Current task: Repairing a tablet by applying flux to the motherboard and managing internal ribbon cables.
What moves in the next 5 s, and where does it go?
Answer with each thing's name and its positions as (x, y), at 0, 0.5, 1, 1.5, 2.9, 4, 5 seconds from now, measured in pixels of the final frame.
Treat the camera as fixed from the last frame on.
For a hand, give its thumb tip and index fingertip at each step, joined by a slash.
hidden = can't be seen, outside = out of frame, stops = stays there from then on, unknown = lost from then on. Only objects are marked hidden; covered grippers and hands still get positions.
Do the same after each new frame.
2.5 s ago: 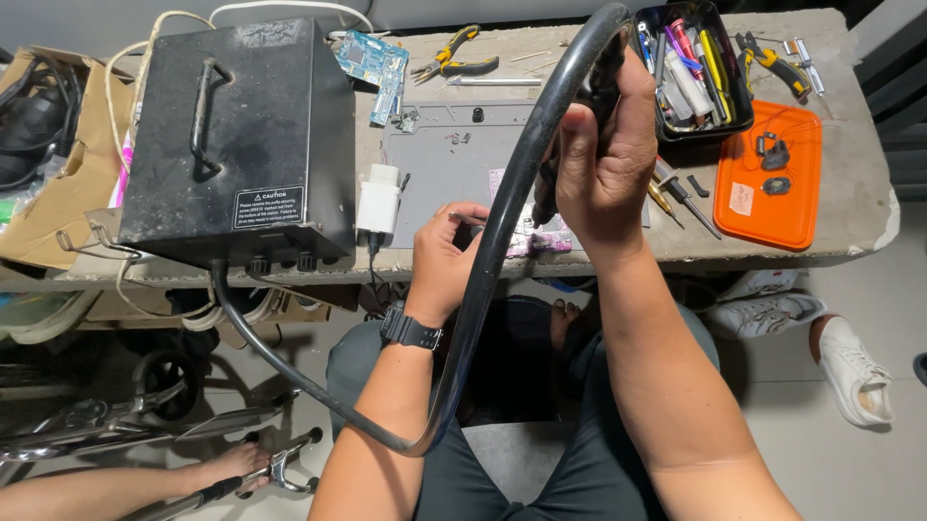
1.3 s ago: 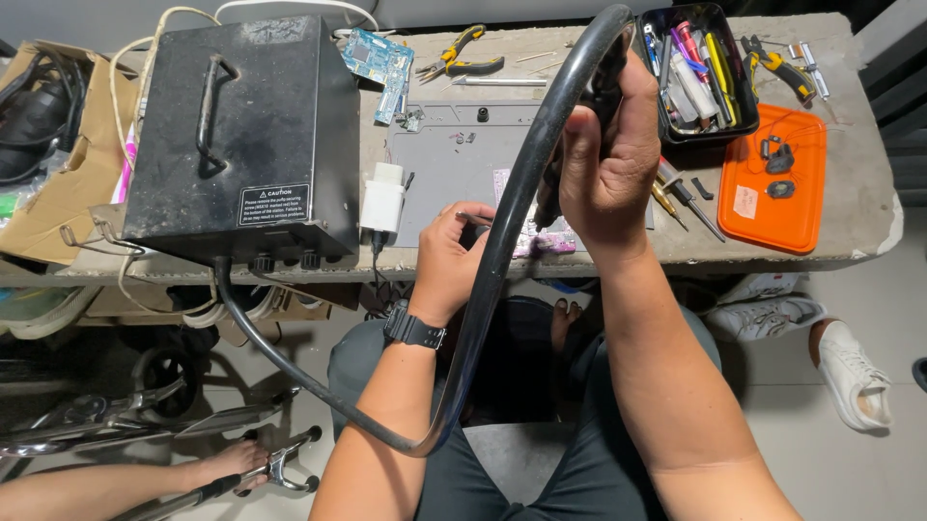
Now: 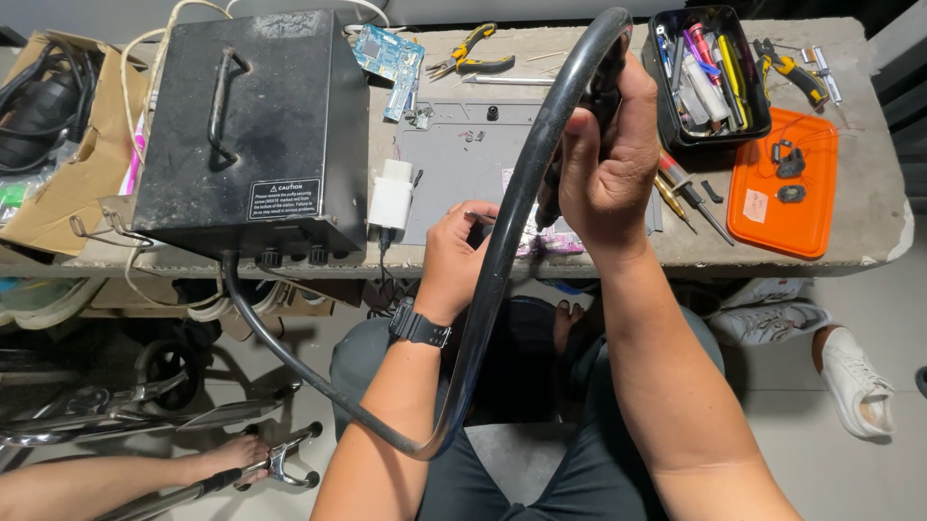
black hot air gun with hose: (600, 106) (618, 100) (618, 99) (614, 102) (612, 104) (613, 102) (622, 98)
right hand: (585, 121)/(610, 48) (602, 116)/(631, 40) (602, 115)/(632, 39) (597, 121)/(626, 42) (597, 120)/(627, 44) (596, 121)/(626, 43) (606, 112)/(631, 39)

